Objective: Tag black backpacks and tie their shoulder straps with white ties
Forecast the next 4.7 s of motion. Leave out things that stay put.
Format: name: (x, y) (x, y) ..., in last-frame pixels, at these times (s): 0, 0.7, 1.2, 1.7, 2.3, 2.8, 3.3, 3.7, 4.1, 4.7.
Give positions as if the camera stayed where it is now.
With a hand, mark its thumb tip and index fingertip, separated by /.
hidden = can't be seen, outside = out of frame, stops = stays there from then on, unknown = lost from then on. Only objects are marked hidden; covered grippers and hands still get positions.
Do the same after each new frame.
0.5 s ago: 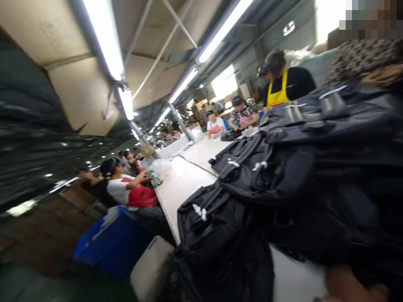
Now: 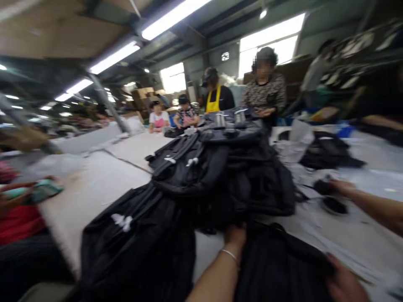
black and white hang tag bundle: hidden hidden outside outside outside outside outside outside outside (266, 282)

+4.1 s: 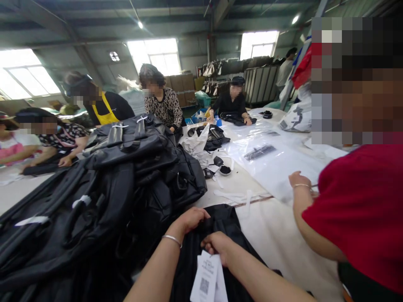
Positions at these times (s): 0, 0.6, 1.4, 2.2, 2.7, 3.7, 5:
black backpack with white strap ties: (220, 256) (222, 256) (205, 280) stops
black and white hang tag bundle: (208, 279) (202, 266) (218, 263) (207, 270) (210, 268) (214, 267) (209, 248)
left hand: (204, 219)/(210, 222) (207, 225)/(209, 224) (200, 213)/(198, 216) (197, 248)/(196, 244) (199, 252)/(201, 256) (199, 250)/(198, 250) (216, 245)/(213, 236)
right hand: (202, 241)/(203, 243) (205, 225)/(205, 234) (213, 246)/(210, 229) (198, 248)/(197, 249) (201, 247)/(201, 249) (206, 250)/(206, 258) (216, 239)/(213, 224)

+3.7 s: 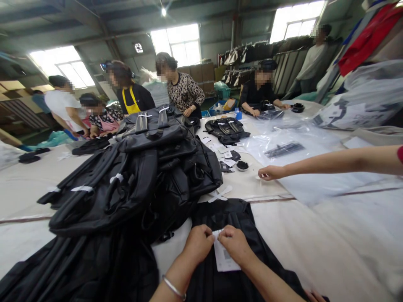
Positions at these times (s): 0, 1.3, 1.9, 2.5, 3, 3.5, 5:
black backpack with white strap ties: (230, 264) (230, 264) (230, 264) outside outside outside (307, 177)
black and white hang tag bundle: (225, 253) (222, 235) (208, 239) (300, 161) stops
left hand: (213, 235)/(213, 235) (232, 234)/(227, 225) (209, 247)/(212, 233) outside/(175, 289) (202, 252)/(193, 239) outside (127, 246)/(127, 228)
right hand: (220, 236)/(220, 243) (231, 228)/(228, 215) (245, 211)/(243, 202) (272, 255)/(277, 248) (296, 250)/(289, 231) outside unknown

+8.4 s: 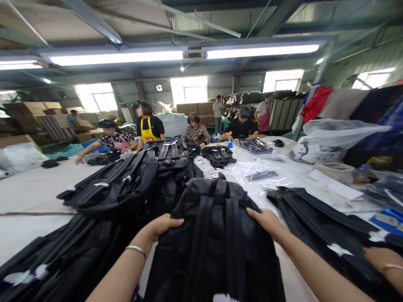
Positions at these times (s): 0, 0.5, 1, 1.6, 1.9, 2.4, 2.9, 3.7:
black backpack with white strap ties: (215, 247) (209, 243) (209, 222) (211, 205) stops
left hand: (185, 221)/(184, 225) (178, 258)/(171, 249) (194, 226)/(197, 219) (205, 208)/(207, 208) stops
right hand: (250, 210)/(252, 217) (239, 234)/(241, 227) (214, 210)/(215, 207) (207, 181)/(208, 182) (203, 179)/(205, 179) (212, 177)/(214, 178) (212, 177)/(214, 177) (211, 173)/(211, 174)

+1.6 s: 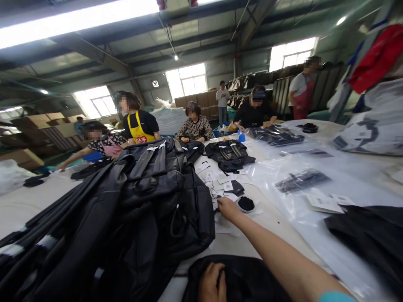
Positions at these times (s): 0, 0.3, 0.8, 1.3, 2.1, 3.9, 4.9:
black backpack with white strap ties: (236, 284) (236, 284) (236, 284) (236, 284) (236, 284) outside outside
black and white hang tag bundle: (230, 198) (230, 198) (227, 196) (228, 196) (225, 195) hidden outside
left hand: (220, 273)/(224, 269) (220, 272)/(224, 269) (220, 271)/(225, 269) (219, 272)/(225, 269) (220, 271)/(225, 268) (242, 301)/(236, 301) (223, 284)/(225, 282)
right hand: (217, 203)/(218, 203) (211, 196)/(214, 195) (225, 193)/(228, 193) (224, 192)/(227, 192) (223, 189)/(223, 190) (227, 278)/(228, 283) outside

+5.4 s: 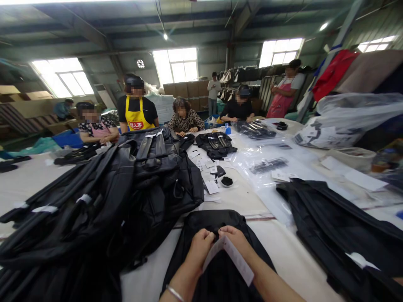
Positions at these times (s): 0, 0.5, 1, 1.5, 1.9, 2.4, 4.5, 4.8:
black backpack with white strap ties: (220, 268) (220, 268) (220, 268) (220, 268) (220, 268) (220, 268) (226, 237) (225, 265)
black and white hang tag bundle: (230, 256) (225, 259) (221, 274) (218, 268) (218, 269) (228, 248) hidden hidden
left hand: (212, 234)/(213, 241) (211, 242)/(215, 247) (213, 246)/(214, 255) (214, 263)/(214, 272) (214, 255)/(213, 262) (212, 260)/(221, 270) unknown
right hand: (219, 231)/(220, 233) (223, 231)/(219, 239) (225, 261)/(219, 259) (215, 258)/(213, 258) (216, 258)/(215, 263) (228, 240)/(224, 243) (237, 209)/(238, 212) (237, 211)/(239, 213)

